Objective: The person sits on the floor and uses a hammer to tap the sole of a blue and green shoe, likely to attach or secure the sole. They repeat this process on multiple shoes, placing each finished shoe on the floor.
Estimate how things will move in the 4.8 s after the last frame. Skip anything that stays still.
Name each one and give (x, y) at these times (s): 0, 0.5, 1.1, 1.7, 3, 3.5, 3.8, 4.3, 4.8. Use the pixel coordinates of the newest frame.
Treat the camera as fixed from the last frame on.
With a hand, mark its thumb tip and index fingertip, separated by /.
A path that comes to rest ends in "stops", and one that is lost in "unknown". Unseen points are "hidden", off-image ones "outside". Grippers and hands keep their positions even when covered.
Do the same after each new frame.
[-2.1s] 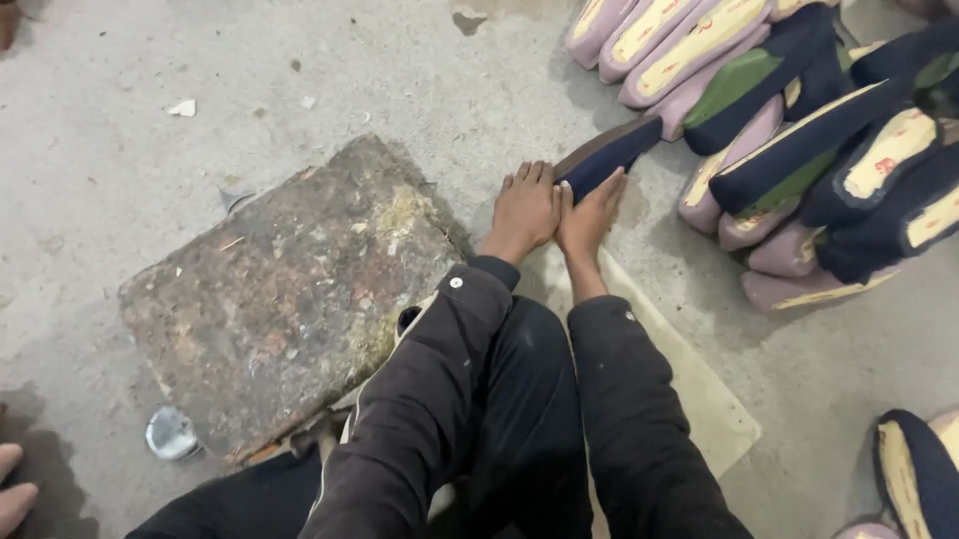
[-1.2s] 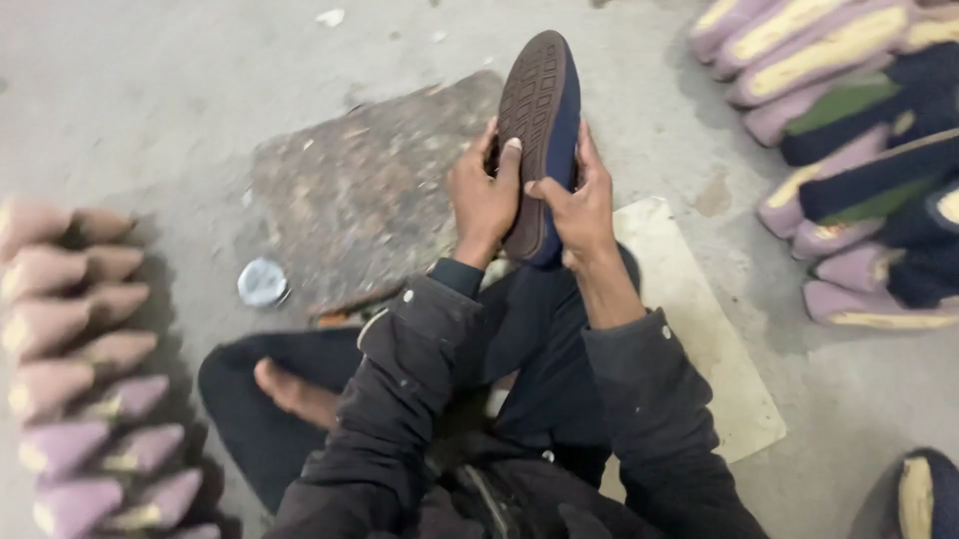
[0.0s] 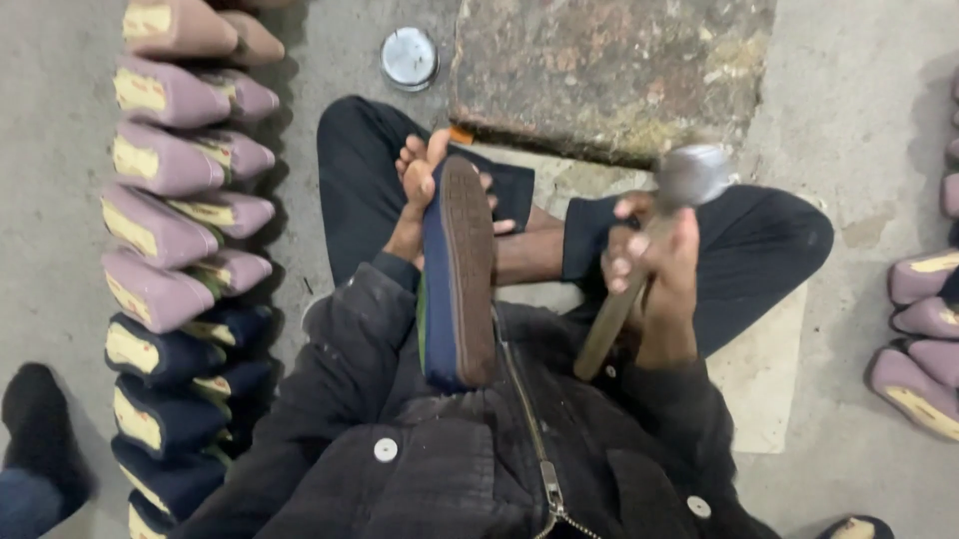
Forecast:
navy shoe with brown sole on green last: (457, 274) (463, 278) (476, 269) (473, 266) (475, 267) (474, 262) (478, 264) (410, 101) (423, 176)
hammer with wooden handle: (652, 252) (753, 317) (588, 333) (559, 319) (546, 303) (541, 248) (545, 225) (514, 122) (505, 191)
left hand: (451, 183)/(439, 132) (466, 178)/(493, 176) (496, 165)/(502, 191) (474, 148)/(496, 181) (469, 162)/(485, 163) (466, 150)/(484, 163) (466, 160)/(486, 172) (462, 107)/(433, 18) (469, 196)/(430, 115)
right hand: (640, 236)/(659, 177) (716, 287)/(683, 203) (554, 339)/(541, 344) (514, 314)/(505, 290) (511, 294)/(496, 265) (502, 227)/(492, 211) (489, 163)/(487, 164) (448, 56)/(435, 46) (439, 155)/(423, 118)

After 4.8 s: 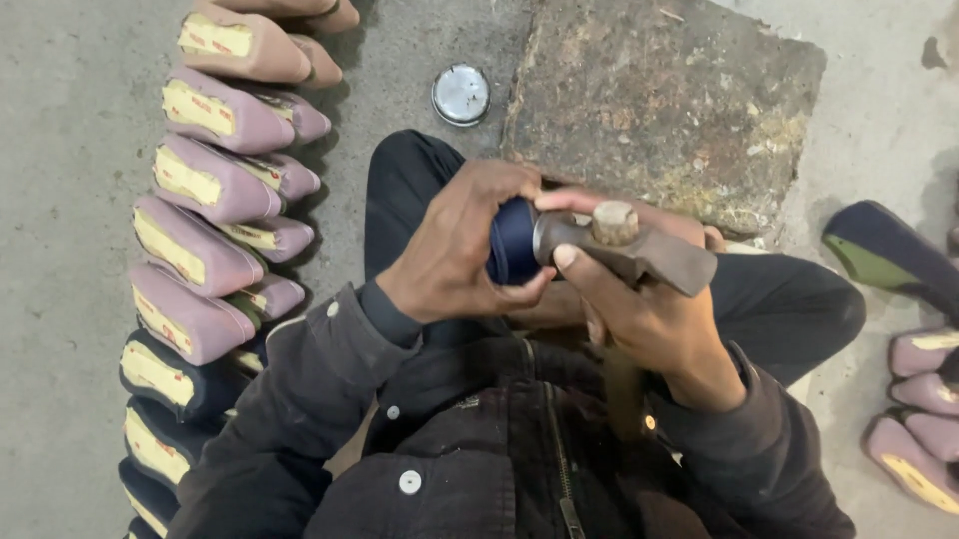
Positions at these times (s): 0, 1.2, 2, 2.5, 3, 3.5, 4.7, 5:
navy shoe with brown sole on green last: (514, 244) (491, 304) (475, 274) (474, 267) (494, 283) (457, 206) (570, 307) (494, 266)
hammer with wooden handle: (619, 284) (596, 389) (554, 326) (503, 249) (557, 309) (526, 231) (583, 229) (557, 187)
left hand: (553, 265)/(536, 191) (524, 363)/(509, 353) (525, 350)/(529, 344) (520, 348)/(530, 341) (516, 371)/(509, 330) (407, 168)/(417, 111) (529, 295)/(513, 240) (469, 252)/(471, 209)
right hand: (562, 245)/(544, 203) (556, 370)/(542, 359) (486, 262)/(486, 257) (460, 231)/(474, 230) (495, 250)/(495, 250) (492, 151)/(485, 188) (538, 269)/(564, 232) (526, 176)/(544, 136)

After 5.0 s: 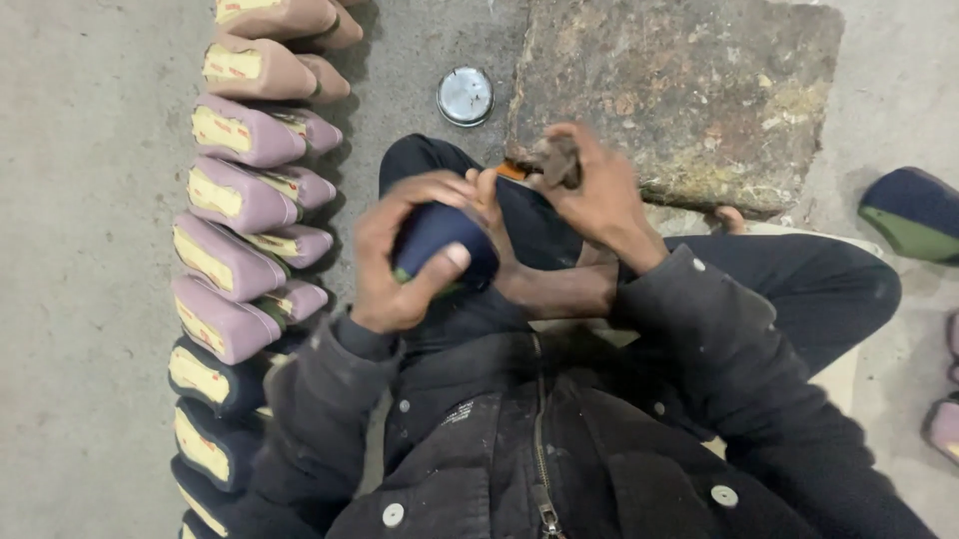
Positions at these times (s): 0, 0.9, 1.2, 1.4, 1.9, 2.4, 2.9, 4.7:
navy shoe with brown sole on green last: (445, 249) (452, 110) outside outside outside outside outside outside
navy shoe with brown sole on green last: (913, 217) (913, 217) (913, 217) (913, 217) (913, 217) (913, 217) (913, 217) (592, 260)
hammer with wooden handle: (566, 183) (618, 211) (618, 211) (618, 211) (618, 211) (618, 211) (618, 211) (639, 208)
left hand: (463, 247)/(467, 208) (467, 213)/(410, 145) outside outside outside outside (656, 38)/outside (559, 169)/(557, 170)
right hand: (531, 175)/(547, 134) (417, 206)/(472, 115) outside outside outside outside (645, 27)/outside (698, 211)/(644, 216)

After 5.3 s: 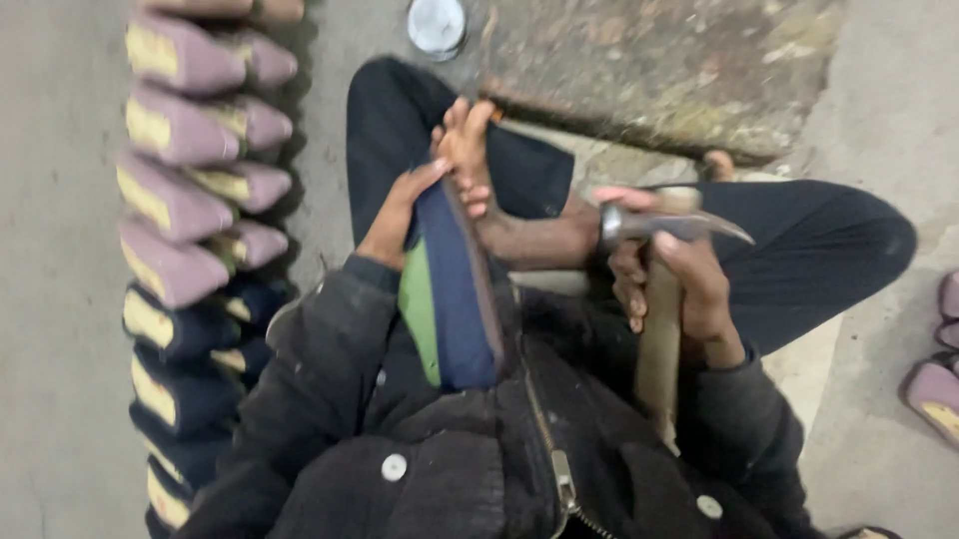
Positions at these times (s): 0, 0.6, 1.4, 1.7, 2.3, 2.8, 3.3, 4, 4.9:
navy shoe with brown sole on green last: (454, 281) (462, 281) (460, 275) (461, 270) (452, 257) (427, 71) (455, 214) (459, 247) (455, 241)
hammer with wooden handle: (664, 292) (575, 345) (534, 263) (531, 236) (536, 180) (561, 114) (621, 268) (579, 310) (561, 252)
left hand: (444, 162)/(463, 174) (468, 166)/(463, 176) (448, 155)/(454, 158) (412, 134)/(444, 139) (422, 114)/(438, 121) (474, 82)/outside (544, 271)/(529, 184) (470, 246)/(483, 230) (465, 253)/(478, 209)
right hand: (610, 290)/(624, 234) (519, 344)/(505, 307) (474, 235)/(471, 229) (465, 196)/(456, 171) (435, 122)/(426, 115) (441, 28)/(469, 63) (540, 254)/(525, 207) (534, 284)/(520, 256) (498, 209)/(481, 197)

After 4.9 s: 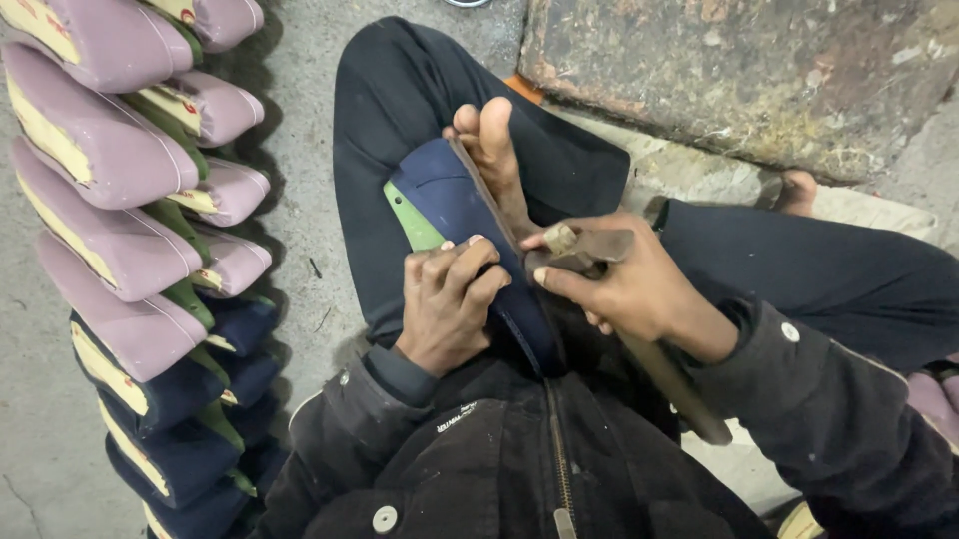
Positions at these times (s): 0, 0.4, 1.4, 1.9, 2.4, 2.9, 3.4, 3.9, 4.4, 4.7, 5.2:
navy shoe with brown sole on green last: (472, 252) (472, 251) (452, 225) (439, 182) (541, 290) (549, 308) (511, 320) (498, 336) (482, 246) (475, 228) outside
hammer with wooden handle: (614, 311) (573, 257) (592, 313) (637, 434) outside (747, 516) outside (674, 491) (721, 407) stops
left hand: (488, 279)/(511, 241) (484, 334)/(521, 267) (385, 172)/(412, 109) (536, 285)/(465, 142) (632, 419)/(614, 328) (614, 419)/(592, 350) (607, 476)/(607, 420) (576, 463)/(567, 437) (565, 389)/(560, 282) (560, 375)/(594, 311) outside
right hand: (550, 271)/(526, 248) (505, 222)/(488, 201) (520, 195)/(480, 155) (583, 224)/(609, 109) (668, 383)/(651, 302) (662, 367)/(666, 282) (637, 471)/(655, 462) (604, 412)/(595, 389) (526, 342)/(570, 194) (510, 289)/(525, 239) (520, 172)/(598, 77)

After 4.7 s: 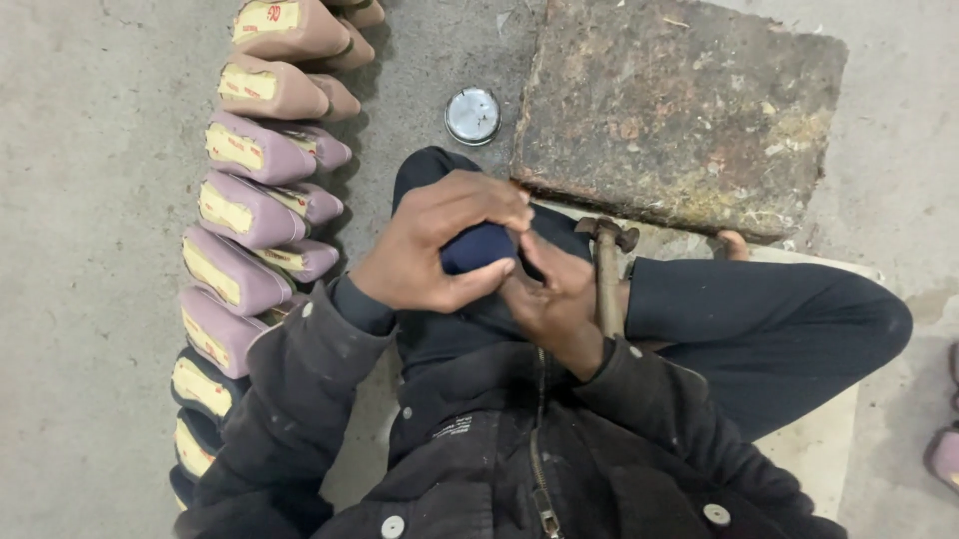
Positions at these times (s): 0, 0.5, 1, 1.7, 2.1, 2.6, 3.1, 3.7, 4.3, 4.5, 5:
navy shoe with brown sole on green last: (479, 249) (485, 111) outside outside outside outside outside outside stops
left hand: (514, 261)/(529, 225) (347, 70)/(355, 32) (470, 2)/outside outside outside outside outside (849, 101)/(861, 77) (891, 259)/(944, 220) (889, 256)/(936, 217) outside
right hand: (498, 263)/(505, 233) (500, 197)/(544, 154) outside outside outside outside outside (872, 135)/(926, 85) (923, 312)/outside (949, 302)/outside (941, 240)/outside

